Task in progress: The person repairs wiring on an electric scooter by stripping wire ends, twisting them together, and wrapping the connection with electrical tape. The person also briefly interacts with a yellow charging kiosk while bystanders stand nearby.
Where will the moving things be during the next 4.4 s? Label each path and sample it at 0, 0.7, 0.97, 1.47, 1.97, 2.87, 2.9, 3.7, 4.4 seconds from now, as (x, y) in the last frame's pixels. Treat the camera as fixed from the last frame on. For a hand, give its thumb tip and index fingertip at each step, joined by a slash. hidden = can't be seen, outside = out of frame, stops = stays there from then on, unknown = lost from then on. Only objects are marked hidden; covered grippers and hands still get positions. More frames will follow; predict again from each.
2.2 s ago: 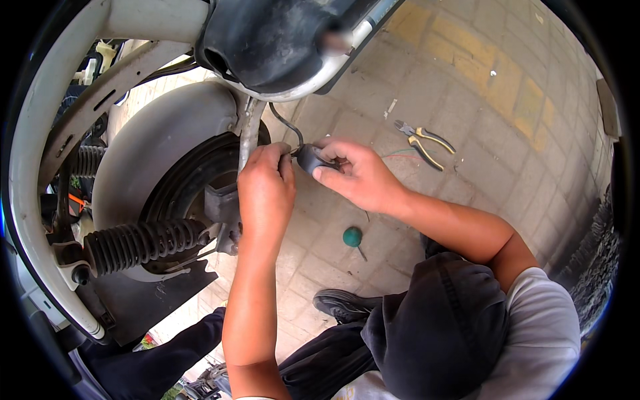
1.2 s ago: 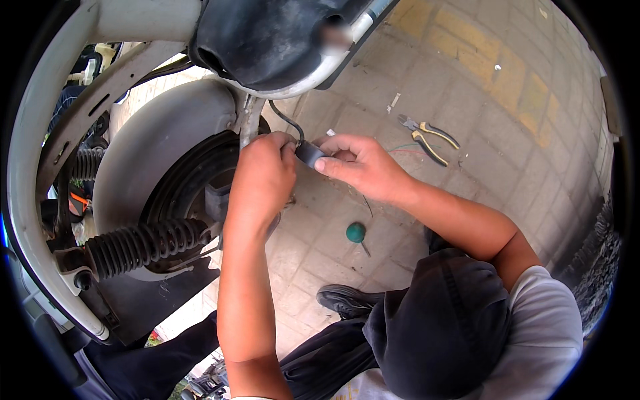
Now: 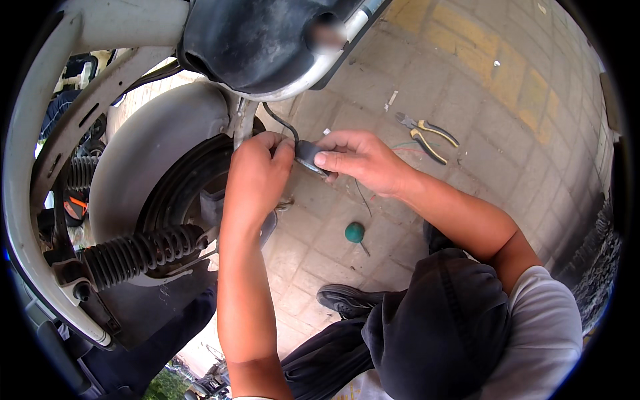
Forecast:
black electrical tape roll: (313, 157) (312, 157) (311, 156) (312, 159) (314, 156) (310, 126) (311, 125) (307, 124) hidden
left hand: (286, 144)/(287, 151) (283, 146)/(290, 151) (284, 158)/(290, 147) (286, 170)/(292, 146) (292, 169)/(285, 138) (309, 148)/(278, 123) (309, 148)/(280, 123) (304, 142)/(296, 135) (292, 139)/(266, 130)
right hand: (318, 158)/(312, 156) (320, 161)/(311, 155) (324, 163)/(313, 155) (327, 167)/(317, 159) (329, 165)/(321, 152) (334, 154)/(313, 131) (336, 152)/(314, 130) (323, 151)/(311, 128) (399, 163)/(399, 144)

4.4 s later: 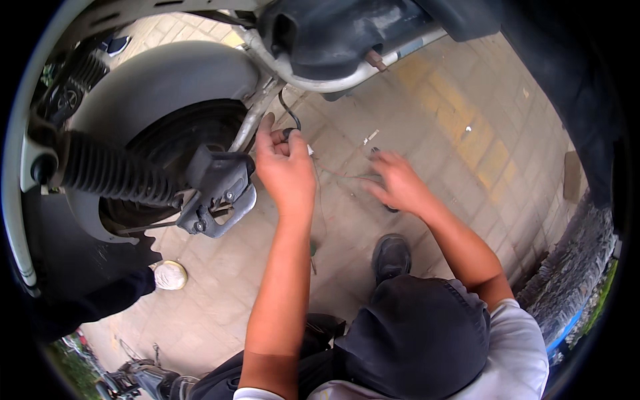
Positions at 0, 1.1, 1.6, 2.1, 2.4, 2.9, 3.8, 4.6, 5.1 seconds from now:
black scooter cable with wire ends: (296, 125) (294, 130) (295, 135) (289, 137) (285, 135) (288, 132) stops
left hand: (297, 132)/(273, 118) (290, 143)/(286, 135) (294, 138)/(289, 151) (290, 159)/(285, 155) (290, 144)/(280, 142) (285, 137)/(285, 127) (291, 139)/(284, 147) (282, 141)/(285, 128) (288, 142)/(281, 139)
right hand: (370, 187)/(374, 171) (297, 139)/(289, 139) stops

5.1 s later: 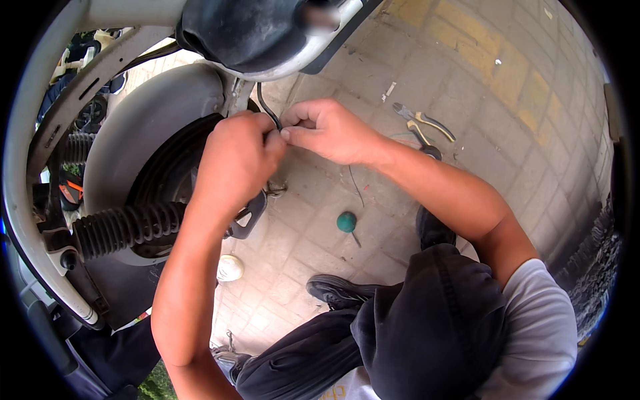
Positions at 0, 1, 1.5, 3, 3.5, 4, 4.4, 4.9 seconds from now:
left hand: (276, 138)/(269, 136) (270, 140)/(270, 135) (268, 139)/(263, 134) (288, 134)/(293, 128) stops
right hand: (285, 135)/(283, 131) (284, 134)/(284, 133) (288, 138)/(280, 127) (304, 126)/(306, 118) (298, 122)/(299, 114) (307, 134)/(305, 127) (302, 127)/(298, 117) (302, 126)/(301, 120)

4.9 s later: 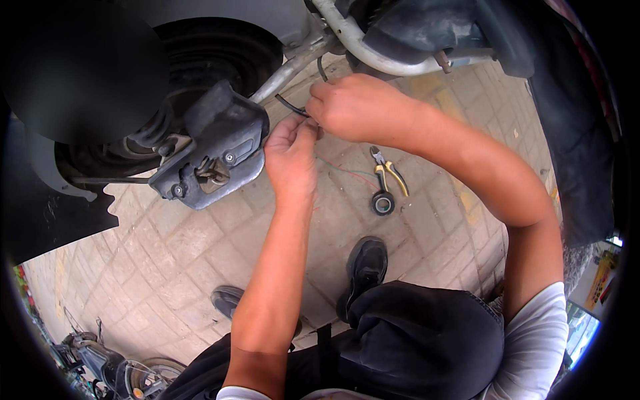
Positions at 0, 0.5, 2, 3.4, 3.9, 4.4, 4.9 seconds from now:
black scooter cable with wire ends: (305, 113) (306, 113) (303, 109) (320, 110) (306, 115) (316, 116) (312, 108)
right hand: (331, 118)/(330, 112) (332, 115)/(328, 108) (328, 116)/(326, 111) (333, 127)/(334, 112) (317, 123)/(320, 111) (324, 141)/(327, 130) (325, 119)/(327, 114)

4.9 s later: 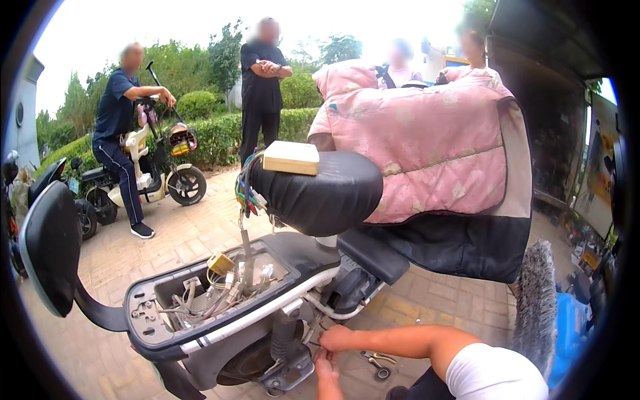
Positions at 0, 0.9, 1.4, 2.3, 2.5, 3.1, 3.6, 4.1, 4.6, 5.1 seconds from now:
black scooter cable with wire ends: (319, 343) hidden hidden (319, 342) (324, 340) (337, 336) (324, 340) (323, 340) (328, 339) (329, 350)
left hand: (322, 348)/(322, 344) (315, 348)/(319, 343) (305, 343)/(312, 338) (313, 347)/(311, 346) (314, 348)/(312, 350) (326, 343)/(326, 342) (323, 347)/(316, 346) (316, 347)/(315, 345) (320, 347)/(324, 343) (334, 356)/(338, 356)
right hand: (328, 345)/(328, 343) (317, 349)/(317, 346) (312, 347)/(315, 345) (340, 346)/(342, 342) (344, 346)/(347, 341) (368, 347)/(370, 343) (376, 372)/(378, 367) (409, 234)/(409, 224) (399, 146)/(399, 136) (337, 154)/(334, 137)

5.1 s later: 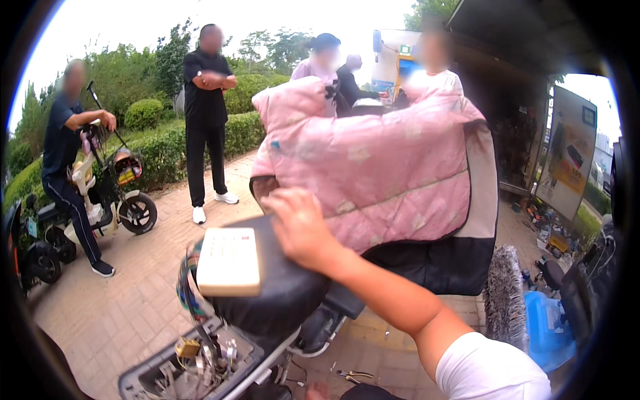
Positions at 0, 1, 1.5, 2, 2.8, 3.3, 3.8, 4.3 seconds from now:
yellow and black cutting pliers: (353, 376) (353, 376) (353, 376) (353, 376) (353, 376) (346, 376) (331, 370) (308, 373)
left hand: (308, 384)/(312, 382) outside outside outside (291, 384)/(291, 381) stops
right hand: (275, 222)/(270, 202) (269, 254)/(260, 233) (273, 250)/(263, 226) (275, 241)/(267, 216) (356, 370)/(358, 366) (351, 382)/(351, 374) (337, 374)/(337, 369) (323, 372)/(319, 369)

